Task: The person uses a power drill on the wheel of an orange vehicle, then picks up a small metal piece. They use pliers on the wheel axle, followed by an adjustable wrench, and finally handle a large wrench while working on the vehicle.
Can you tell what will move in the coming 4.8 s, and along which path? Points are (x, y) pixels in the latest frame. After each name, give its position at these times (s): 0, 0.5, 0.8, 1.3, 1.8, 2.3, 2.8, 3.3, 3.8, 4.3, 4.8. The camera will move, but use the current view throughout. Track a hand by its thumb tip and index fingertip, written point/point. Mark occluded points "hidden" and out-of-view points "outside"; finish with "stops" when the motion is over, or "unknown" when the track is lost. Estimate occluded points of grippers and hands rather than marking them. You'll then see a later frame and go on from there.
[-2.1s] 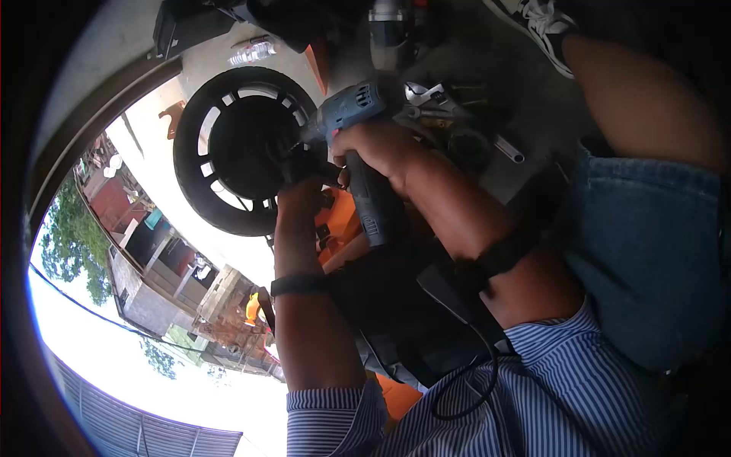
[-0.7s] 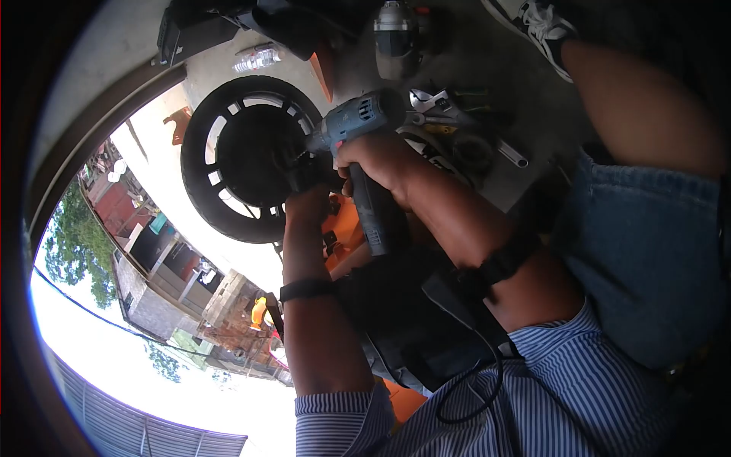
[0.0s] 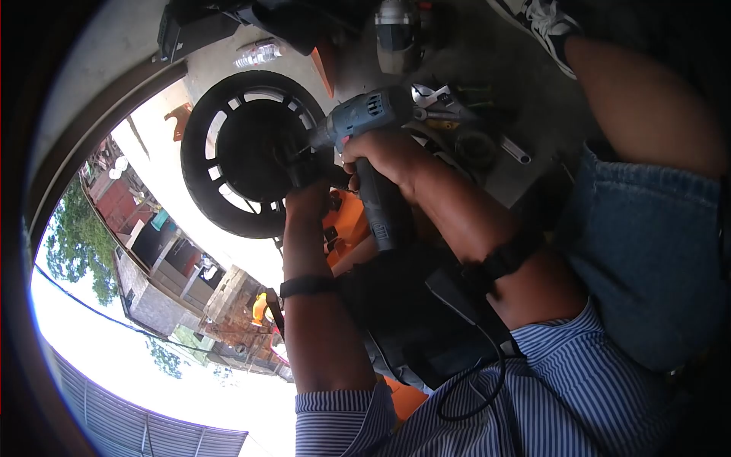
blue cordless power drill: (363, 129) (360, 128) (356, 131) (357, 128) (349, 123) (360, 123) (361, 119) (355, 117) (350, 110) (336, 105) (343, 98)
left hand: (327, 184)/(324, 188) (325, 179)/(326, 188) (328, 182)/(324, 189) (329, 182)/(322, 187) (327, 180)/(326, 187) (328, 178)/(329, 186) (326, 177)/(327, 186) (324, 172)/(323, 185) (329, 175)/(327, 173) (325, 175)/(329, 187) (333, 164)/(319, 171)
right hand: (345, 157)/(343, 160) (339, 158)/(337, 162) (335, 162)/(334, 168) (338, 160)/(337, 163) (325, 158)/(325, 160) (337, 149)/(337, 153) (336, 144)/(335, 147) (330, 144)/(332, 145) (327, 143)/(328, 147) (309, 144)/(315, 145) (317, 138)/(323, 142)

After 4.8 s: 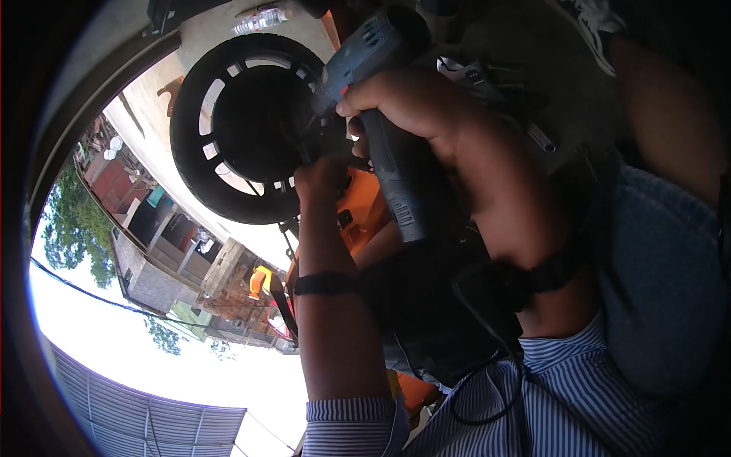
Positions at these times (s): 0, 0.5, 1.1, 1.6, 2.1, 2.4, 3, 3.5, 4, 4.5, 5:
blue cordless power drill: (372, 67) (377, 61) (374, 46) (383, 43) (399, 49) (399, 48) (402, 64) (390, 60) (375, 71) (386, 70) (399, 58)
left hand: (346, 141)/(328, 148) (345, 148)/(346, 159) (346, 142)/(349, 152) (348, 143)/(350, 155) (350, 143)/(353, 154) (350, 147)/(353, 158) (347, 152)/(348, 162) (349, 156)/(352, 167) (340, 155)/(344, 166) (345, 154)/(345, 165) (347, 157)/(347, 167)
right hand: (340, 114)/(343, 119) (335, 117)/(343, 122) (328, 95)/(344, 98) (343, 77)/(342, 76) (364, 96)/(367, 103) (362, 92)/(368, 100) (380, 101)/(375, 102) (354, 108)/(359, 112) (347, 119)/(349, 118) (355, 112)/(355, 112) (364, 101)/(364, 102)

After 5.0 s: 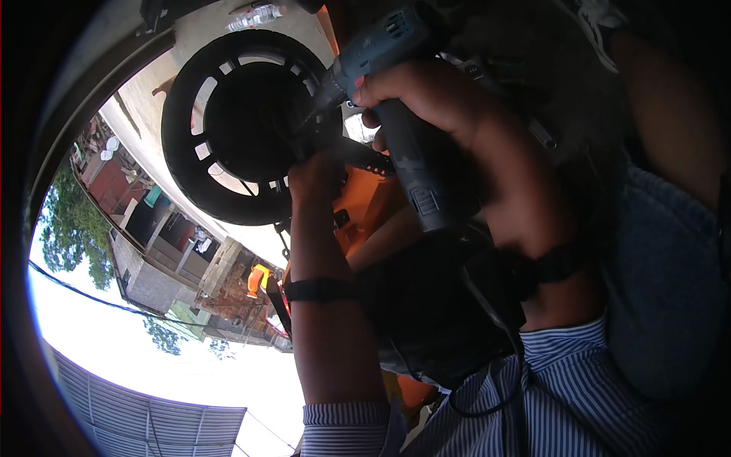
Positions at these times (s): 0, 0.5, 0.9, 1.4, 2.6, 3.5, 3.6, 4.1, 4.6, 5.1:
blue cordless power drill: (391, 55) (396, 69) (406, 82) (409, 107) (397, 120) (401, 102) (402, 99) (402, 90) (395, 83) (398, 83)
left hand: (341, 155)/(341, 165) (333, 152)/(323, 154) (332, 146)/(308, 153) (334, 145)/(310, 154) (334, 146)/(322, 157) (335, 148)/(329, 157) (334, 147)/(329, 156) (335, 146)/(325, 150) (334, 142)/(317, 140) (334, 140)/(317, 136)
right hand: (355, 99)/(355, 101) (363, 106)/(361, 107) (378, 112)/(373, 112) (386, 136)/(380, 137) (366, 146)/(362, 151) (370, 125)/(366, 126) (371, 120)/(367, 120) (370, 109)/(370, 114) (360, 106)/(363, 109) (366, 104)/(366, 106)

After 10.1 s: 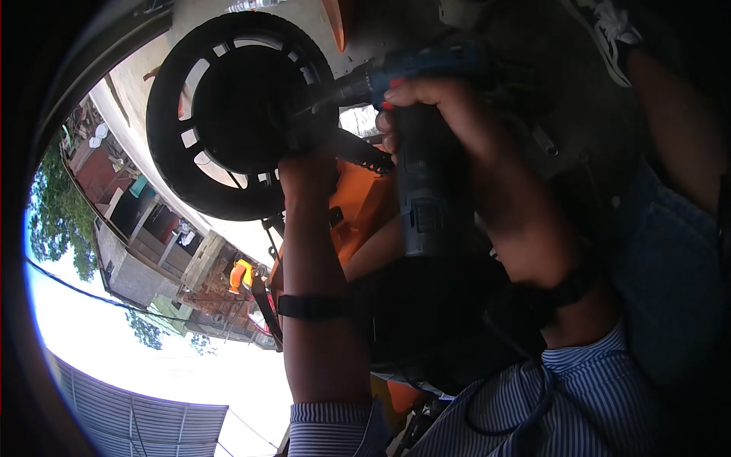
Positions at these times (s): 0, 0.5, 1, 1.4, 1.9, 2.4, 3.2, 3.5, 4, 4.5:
blue cordless power drill: (427, 74) (422, 70) (425, 68) (423, 68) (422, 72) (404, 71) (465, 44) (705, 122) (586, 302) (585, 260)
left hand: (337, 133)/(315, 123) (335, 130)/(320, 125) (335, 127)/(312, 125) (339, 134)/(321, 130) (337, 131)/(314, 129) (333, 131)/(315, 127) (339, 137)/(318, 140) (275, 173)/(242, 163) (500, 374)/(465, 299) (577, 386)/(539, 245)
right hand: (391, 90)/(383, 101) (393, 88)/(381, 99) (401, 89)/(389, 102) (406, 89)/(395, 100) (386, 94)/(381, 98) (360, 106)/(358, 111) (434, 74)/(415, 50) (634, 162)/(576, 61) (553, 276)/(550, 252) (535, 271)/(532, 231)

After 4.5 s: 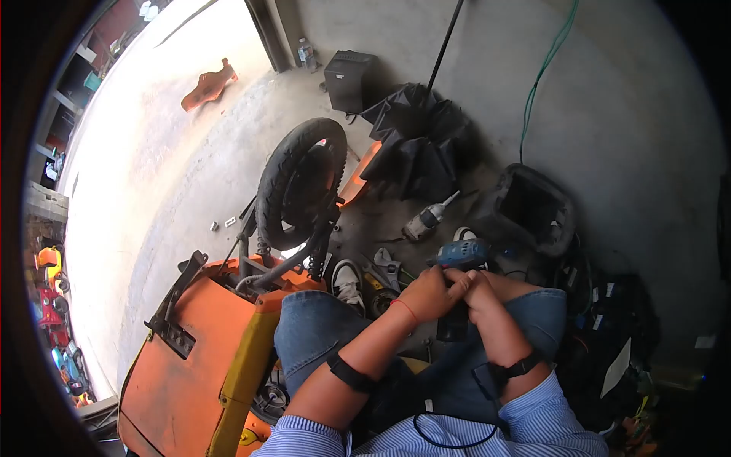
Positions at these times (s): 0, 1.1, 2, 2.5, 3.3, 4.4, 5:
blue cordless power drill: (460, 259) (385, 218) (389, 216) (466, 258) (494, 263) (497, 266) (475, 252)
small thin metal bit: hidden hidden (381, 228) (428, 263) stops
left hand: (471, 284)/(443, 272) (387, 238)/(365, 203) (387, 241)/(368, 208) (451, 284)/(441, 252) (476, 285)/(470, 267) (477, 285)/(474, 272) (462, 276)/(450, 251)
right hand: (445, 271)/(439, 273) (370, 232)/(375, 228) (377, 226)/(382, 225) (418, 265)/(421, 268) (426, 264)/(427, 268) (426, 297)/(427, 295) (418, 277)/(422, 270)

